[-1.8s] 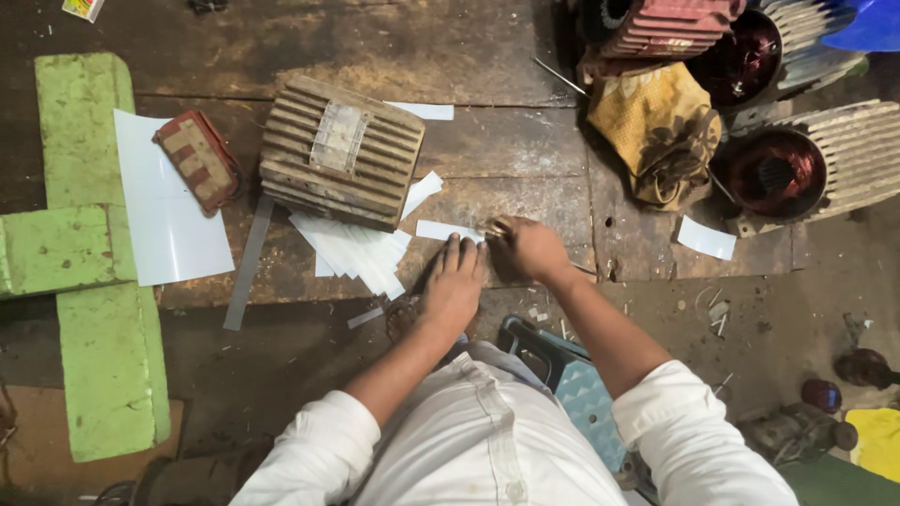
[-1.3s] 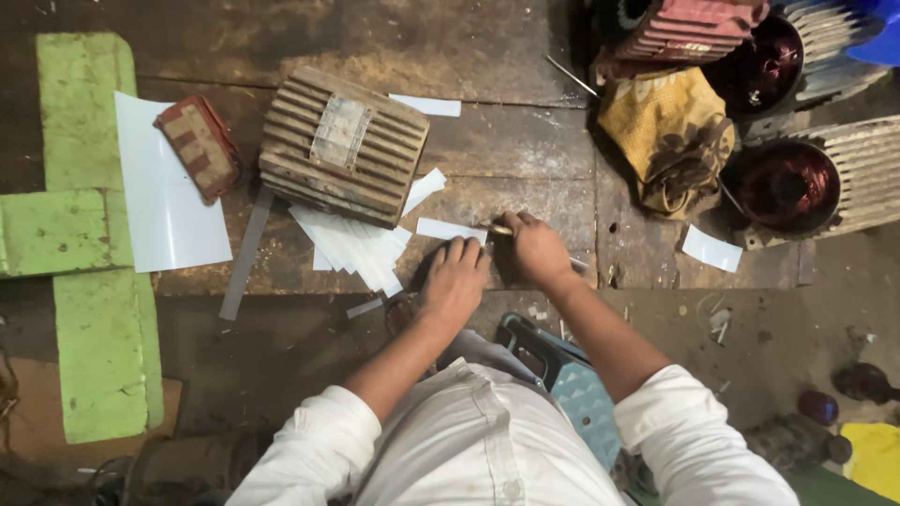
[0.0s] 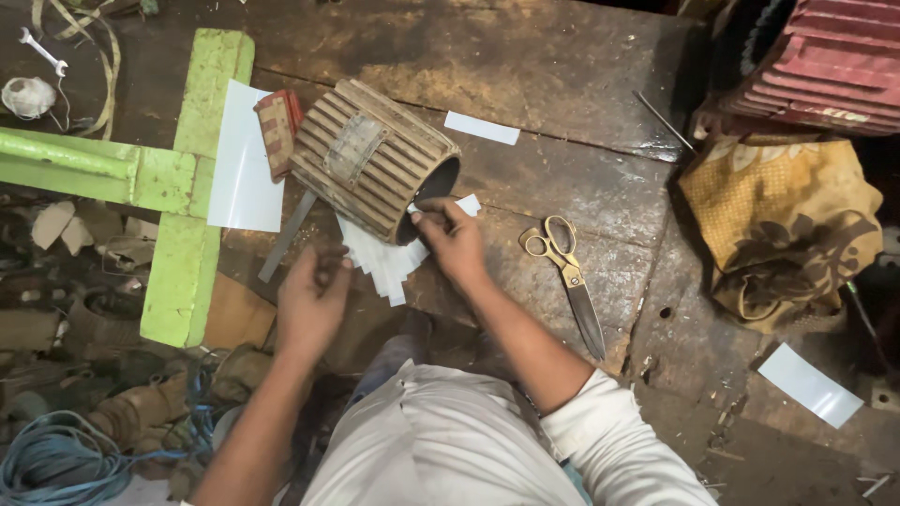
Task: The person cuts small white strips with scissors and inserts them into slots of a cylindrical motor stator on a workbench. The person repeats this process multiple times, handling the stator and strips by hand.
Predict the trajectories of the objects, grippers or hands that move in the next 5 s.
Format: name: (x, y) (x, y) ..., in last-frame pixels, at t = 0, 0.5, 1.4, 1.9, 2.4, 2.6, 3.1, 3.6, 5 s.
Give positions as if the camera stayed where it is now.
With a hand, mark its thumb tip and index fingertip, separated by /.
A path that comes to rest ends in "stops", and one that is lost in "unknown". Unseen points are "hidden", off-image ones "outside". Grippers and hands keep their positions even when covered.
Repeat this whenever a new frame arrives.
small white insulation strip: (413, 209) (417, 224) (420, 226) (419, 225) (426, 271) (416, 274) (429, 223) hidden hidden
left hand: (347, 265)/(339, 249) (339, 284)/(329, 272) (334, 274)/(326, 266) (348, 264)/(345, 255) (406, 268)/(406, 268) (396, 264)/(396, 265) (358, 264)/(364, 258) (342, 272)/(343, 273) (303, 144)/(309, 137)
right hand: (417, 219)/(419, 210) (413, 223)/(412, 215) (415, 233)/(428, 218) (427, 241)/(437, 231) (420, 280)/(422, 252) (403, 290)/(412, 251) (420, 227)/(426, 213) (411, 209)/(419, 218) (421, 227)/(434, 216)

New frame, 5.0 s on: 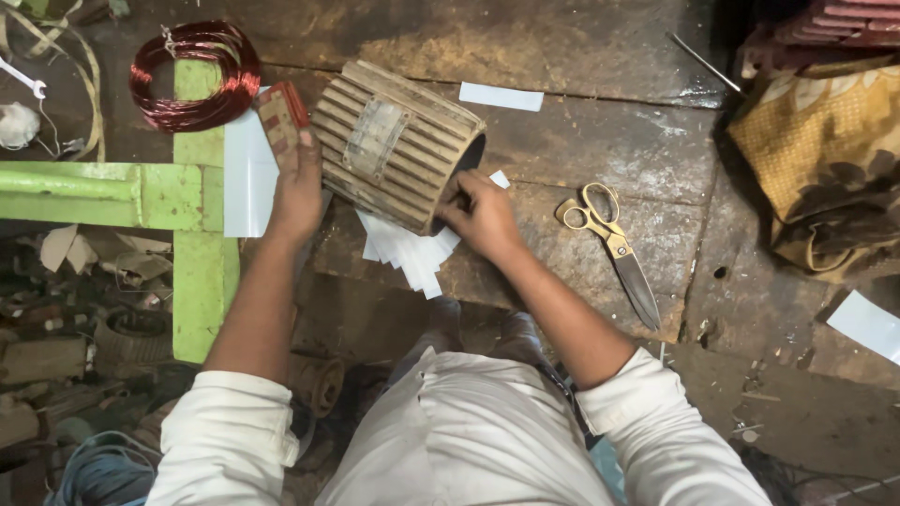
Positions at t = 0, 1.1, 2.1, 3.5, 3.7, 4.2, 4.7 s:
brown ribbed motor stator: (398, 146) (398, 141) (484, 101) (468, 119) (468, 119) (466, 72) (479, 88)
small white insulation strip: hidden hidden (527, 289) (450, 305) (441, 304) (555, 310) (529, 301)
left hand: (304, 137)/(307, 127) (306, 126)/(300, 117) outside (473, 266)/(483, 249) (458, 254)/(467, 240) (567, 90)/(552, 5) (531, 253)/(535, 232)
right hand: (438, 209)/(451, 196) (458, 212)/(468, 198) (557, 317)/(556, 300) (476, 323)/(489, 309) (454, 336)/(469, 318) (599, 307)/(605, 296) (577, 315)/(591, 296)

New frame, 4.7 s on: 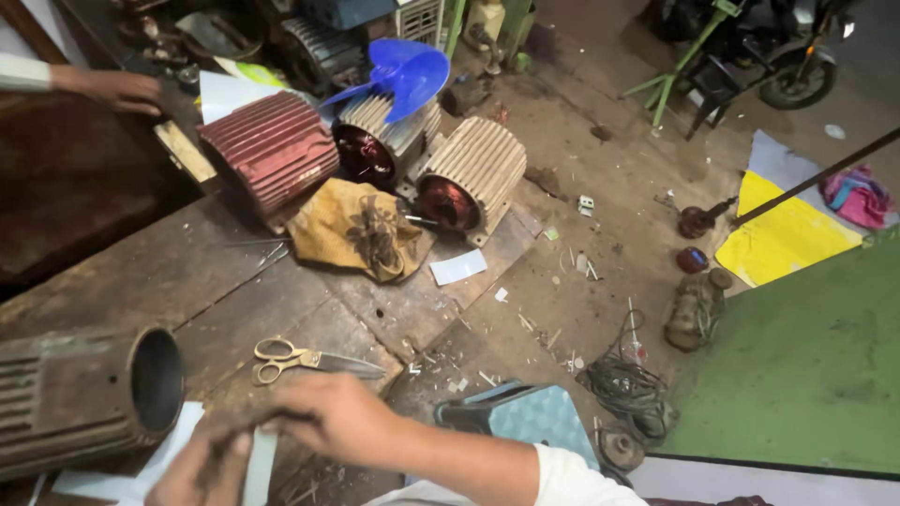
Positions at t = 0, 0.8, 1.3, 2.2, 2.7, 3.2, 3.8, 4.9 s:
brass-handled scissors: (309, 360) (309, 360) (309, 360) (309, 360) (309, 360) (309, 360) (309, 360) (347, 359)
small white insulation strip: (260, 464) hidden hidden hidden (255, 472) (250, 481) (287, 475) (269, 406)
left hand: (242, 436)/(238, 422) (239, 427)/(218, 430) unknown
right hand: (276, 432)/(269, 414) (264, 467)/(240, 458) (261, 455)/(240, 438) (249, 464)/(237, 456) (269, 448)/(260, 433) (272, 480)/(263, 464) (294, 440)/(293, 432) (315, 373)/(305, 358)

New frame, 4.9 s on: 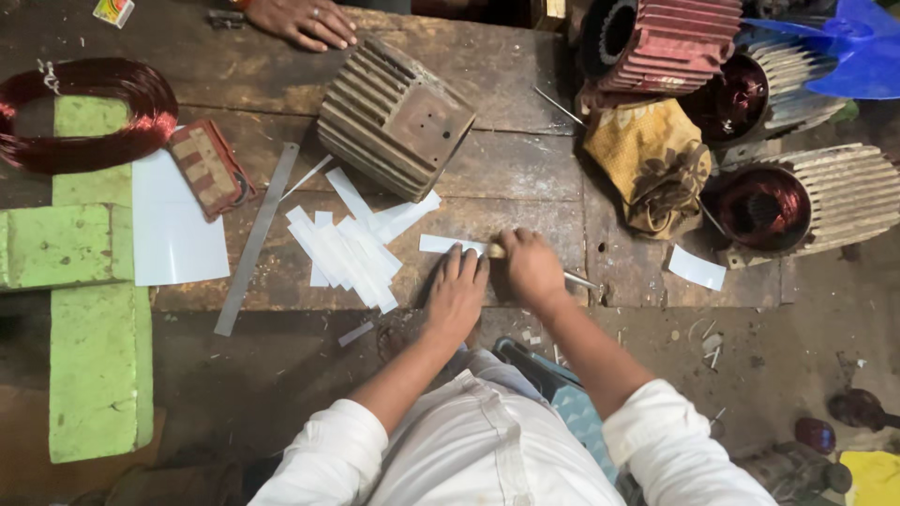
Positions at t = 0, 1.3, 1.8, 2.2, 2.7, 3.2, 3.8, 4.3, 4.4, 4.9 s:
brass-handled scissors: (537, 264) (557, 269) (524, 249) (540, 260) (539, 258) (528, 235) stops
small white insulation strip: (454, 246) (509, 250) (451, 241) (456, 245) (456, 245) (470, 215) (451, 237) (428, 219) (437, 201) (421, 182)
left hand: (476, 284)/(481, 261) (501, 256)/(492, 246) (487, 271)/(489, 256) (477, 284)/(486, 253) (483, 284)/(484, 269) (466, 243)/(460, 221) (430, 231)/(427, 231) (401, 222)/(398, 225) (392, 223)/(389, 227) (347, 255)/(346, 259)
right hand: (502, 252)/(501, 233) (515, 257)/(516, 250) (506, 247)/(523, 240) (499, 244)/(505, 233) (502, 249)/(504, 235) (497, 235)/(494, 222) (449, 247)/(461, 225) (431, 228)/(437, 200) (430, 210)/(440, 190) (415, 185)/(424, 168)

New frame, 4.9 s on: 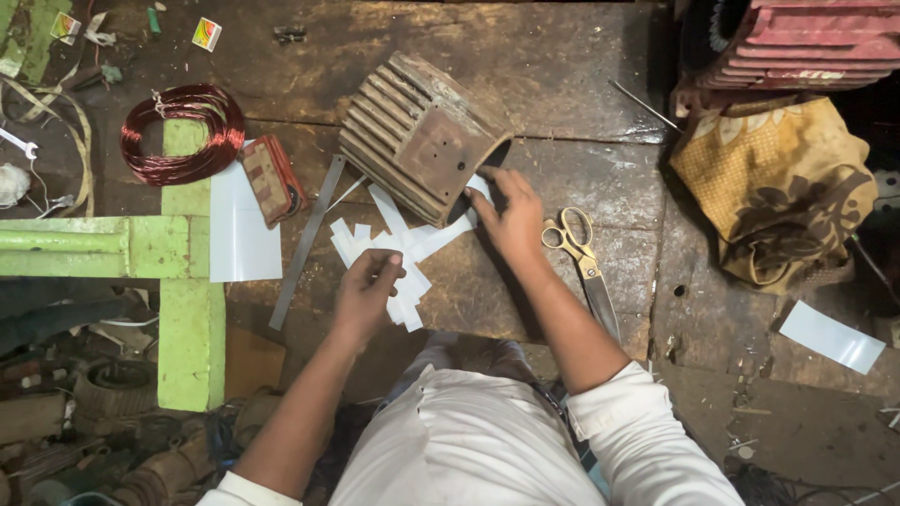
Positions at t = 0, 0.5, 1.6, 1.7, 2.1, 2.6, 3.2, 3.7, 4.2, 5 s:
brown ribbed motor stator: (425, 138) (425, 138) (425, 138) (427, 139) (430, 138) (434, 138) (471, 142) (544, 146) (529, 147) (450, 139)
small white insulation strip: (478, 188) hidden hidden hidden hidden hidden hidden hidden hidden (442, 228)
left hand: (399, 260)/(401, 261) (395, 270)/(397, 272) (383, 244)/(382, 242) (383, 249)/(382, 249) (367, 232)/(368, 230) (386, 163)/(338, 116) (444, 213)/(399, 190) (430, 201)/(422, 190) (452, 181)/(449, 179) (418, 152)/(400, 109)
right hand: (471, 192)/(482, 172) (471, 182)/(479, 166) (470, 187)/(480, 169) (468, 184)/(478, 164) (472, 193)/(481, 176) (475, 191)/(484, 172) (553, 122)/(531, 127) (580, 115)/(564, 118) (583, 123)/(573, 123) (502, 225)/(516, 210)

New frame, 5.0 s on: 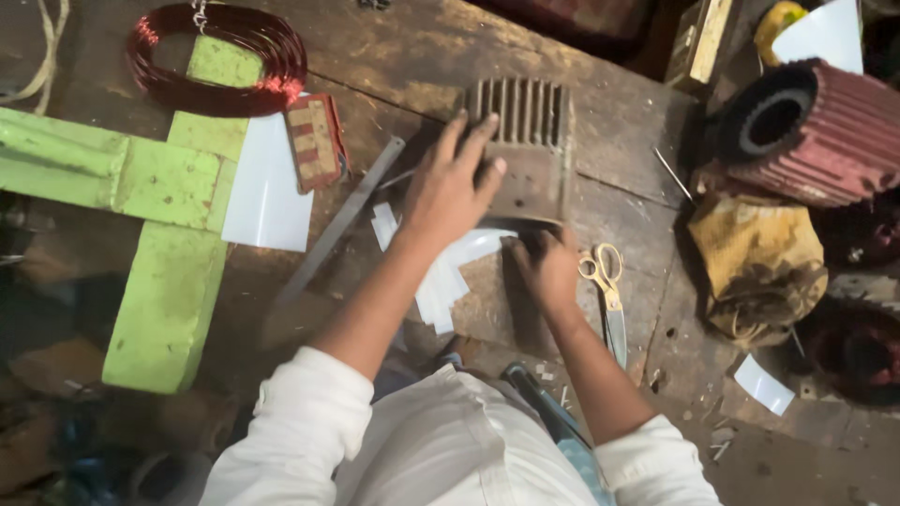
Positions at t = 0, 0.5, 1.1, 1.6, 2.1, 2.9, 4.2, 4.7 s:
small white insulation strip: (489, 235) (489, 235) (496, 238) (514, 247) (524, 267) (552, 276) (517, 282) (500, 241)
left hand: (499, 160)/(489, 115) (466, 142)/(454, 111) (491, 231)/(486, 214) (496, 282)/(500, 264) (513, 282)/(513, 258) (558, 266)/(544, 254) (527, 244)/(517, 235) (488, 256)/(491, 220)
right hand: (517, 244)/(530, 233) (505, 249)/(499, 227) (510, 252)/(516, 222) (525, 252)/(537, 234) (534, 269)/(550, 249) (585, 277)/(587, 265) (542, 260)/(547, 249) (505, 254)/(510, 250)

